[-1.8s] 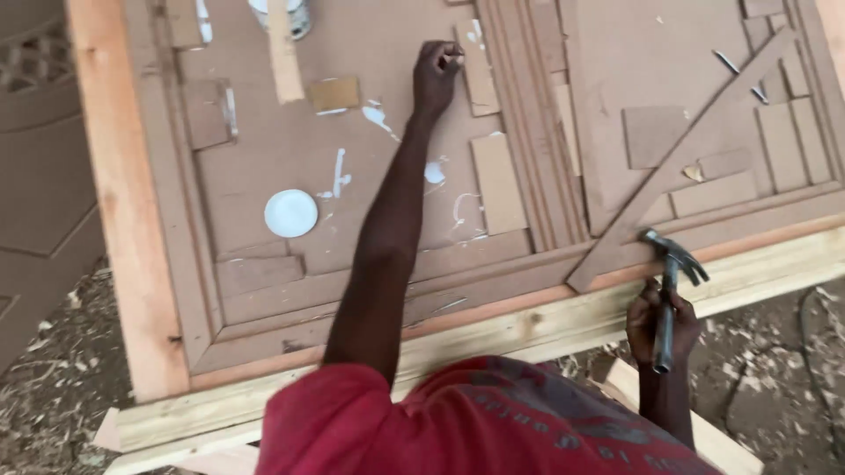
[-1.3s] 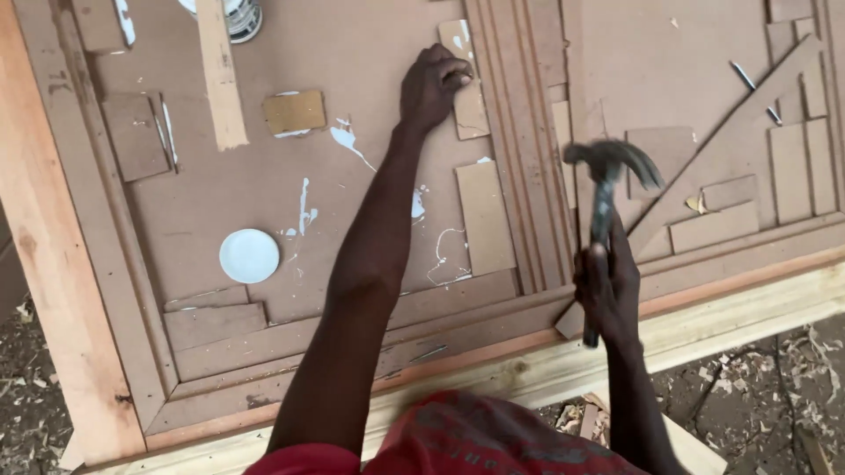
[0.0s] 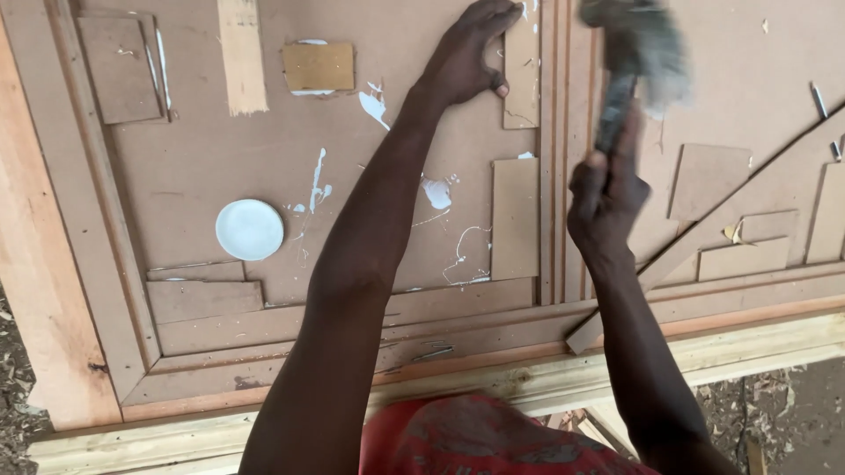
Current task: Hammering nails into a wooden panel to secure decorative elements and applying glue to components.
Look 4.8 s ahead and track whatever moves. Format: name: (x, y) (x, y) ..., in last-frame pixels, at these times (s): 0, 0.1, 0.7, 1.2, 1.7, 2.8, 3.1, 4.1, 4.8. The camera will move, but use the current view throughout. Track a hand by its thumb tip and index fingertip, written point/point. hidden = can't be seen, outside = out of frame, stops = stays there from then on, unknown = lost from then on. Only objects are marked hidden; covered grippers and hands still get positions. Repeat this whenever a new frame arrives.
metal claw hammer: (615, 99) (565, 106) (571, 88) (566, 86) (570, 89) (569, 104) (674, 91) (585, 335) (597, 350)
left hand: (501, 94)/(518, 6) (503, 94)/(520, 5) (502, 87)/outside (517, 88)/outside (518, 87)/outside (511, 84)/(522, 20) (509, 84)/(519, 30) unknown
right hand: (600, 156)/(634, 112) (567, 142)/(581, 101) (576, 125)/(597, 84) (578, 126)/(597, 86) (570, 131)/(589, 91) (571, 136)/(582, 99) (637, 134)/(679, 97) (566, 367)/(564, 340) (573, 373)/(574, 351)

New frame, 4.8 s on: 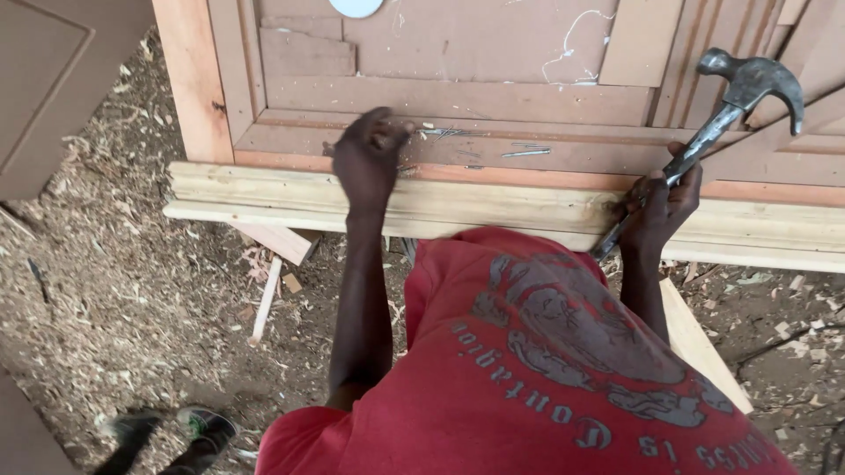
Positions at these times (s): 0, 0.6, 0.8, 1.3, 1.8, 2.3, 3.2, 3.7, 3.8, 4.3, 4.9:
metal claw hammer: (700, 145) (696, 148) (705, 145) (715, 131) outside outside outside outside outside outside outside
left hand: (405, 127)/(395, 116) (403, 175)/(399, 182) (410, 168)/(407, 164) outside outside outside outside outside outside outside outside
right hand: (661, 171)/(669, 151) (656, 175)/(665, 153) (661, 173)/(673, 156) (668, 162)/(687, 134) outside outside outside outside outside outside outside

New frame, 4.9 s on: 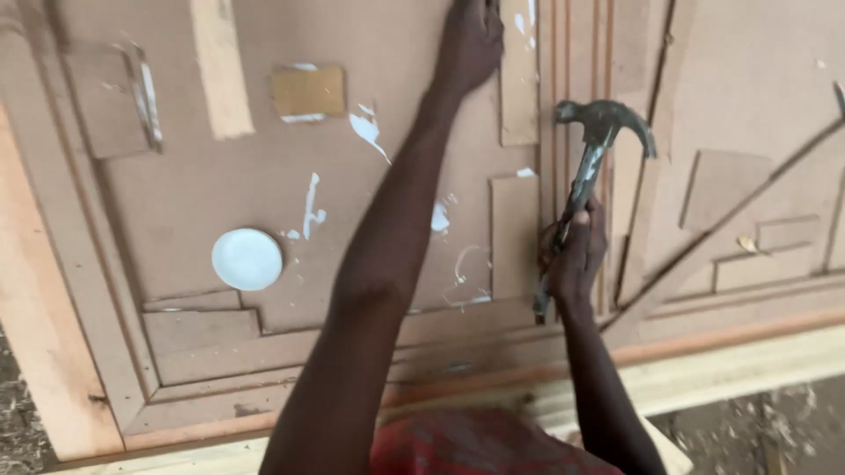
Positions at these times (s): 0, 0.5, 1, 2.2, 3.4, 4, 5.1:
metal claw hammer: (582, 185) (588, 234) (590, 233) (592, 236) (588, 232) (583, 237) (576, 232)
left hand: (488, 23)/(493, 1) outside outside outside outside outside outside
right hand: (581, 214)/(565, 200) (563, 259)/(577, 237) (571, 264)/(601, 234) (570, 266)/(600, 234) (566, 262)/(593, 237) (563, 263)/(585, 237) (549, 274)/(573, 244)

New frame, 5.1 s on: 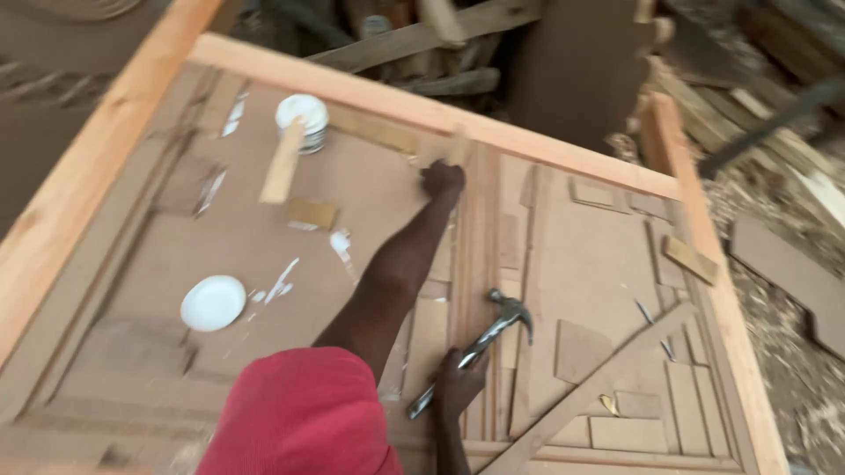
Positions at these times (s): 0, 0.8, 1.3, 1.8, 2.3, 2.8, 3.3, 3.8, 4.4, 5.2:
metal claw hammer: (483, 340) (486, 357) stops
small rectangular fibreboard strip: (452, 149) outside outside outside outside (155, 429) (223, 325) (228, 302) (231, 300) (253, 321)
white glue jar: (302, 123) (302, 123) (302, 129) (257, 180) (257, 210) stops
flat wooden glue stick: (283, 164) (283, 164) (283, 164) (283, 164) (278, 277) (307, 199) (297, 250) (282, 310) (270, 362) (301, 362)
left hand: (451, 169)/(443, 167) outside outside unknown
right hand: (459, 353)/(478, 341) (341, 198)/(345, 188) (321, 127)/(293, 131) (248, 182)/(270, 153) (246, 273)/(256, 244) (298, 208)/(301, 195) (307, 267)/(310, 248) (332, 327)/(316, 317) (321, 385)/(315, 367) (344, 401)/(337, 378)

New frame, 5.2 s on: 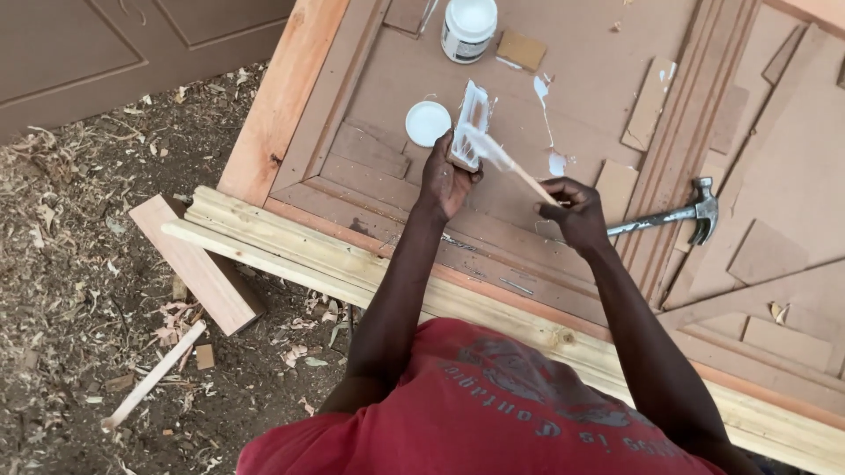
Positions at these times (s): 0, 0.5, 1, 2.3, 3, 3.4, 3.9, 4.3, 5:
metal claw hammer: (660, 219) (660, 219) (660, 219) (660, 219) (660, 219) (660, 219) (660, 219) (666, 215) (641, 281)
small rectangular fibreboard strip: (470, 125) (482, 147) (435, 175) outside outside outside hidden hidden hidden
flat wooden glue stick: (511, 166) (561, 93) outside (523, 9) stops
left hand: (452, 131)/(468, 135) (456, 151)/(475, 149) (418, 180)/(424, 161) outside (689, 20)/outside outside (522, 272)/(529, 253) (425, 234)/(428, 221) (480, 260)/(480, 260)
right hand: (537, 209)/(536, 189) (569, 144)/(576, 123) (546, 2)/outside (616, 251)/(624, 255) (621, 253)/(633, 252) (629, 247)/(641, 242) (627, 246)/(631, 253) (638, 217)/(662, 225) (602, 313)/(609, 303)

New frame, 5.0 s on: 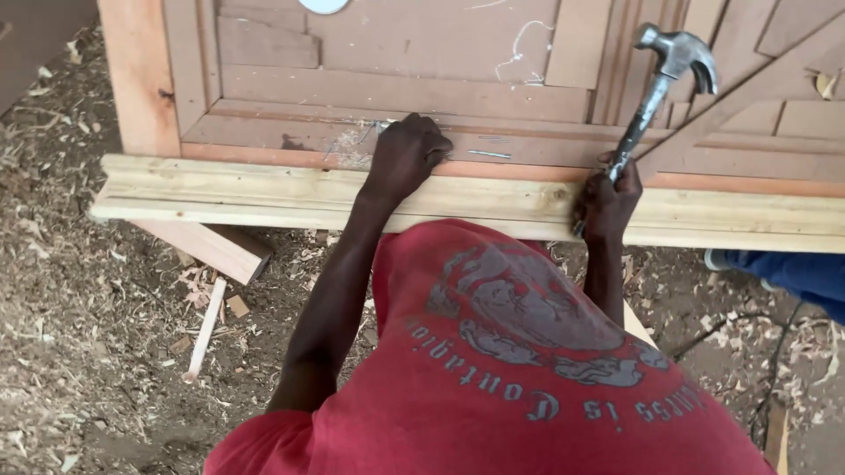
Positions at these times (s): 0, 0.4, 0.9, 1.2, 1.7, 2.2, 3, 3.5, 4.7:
metal claw hammer: (643, 119) (635, 112) (633, 120) (623, 117) (633, 119) (632, 114) outside outside outside
left hand: (445, 156)/(445, 156) (440, 157)/(440, 156) (450, 125)/(453, 119) (445, 109)/(450, 105) (490, 22)/(490, 18) outside outside outside outside
right hand: (595, 175)/(602, 161) (589, 172)/(596, 157) (597, 177)/(606, 161) (593, 185)/(599, 169) (600, 172)/(601, 161) (633, 139)/(607, 157) outside outside outside

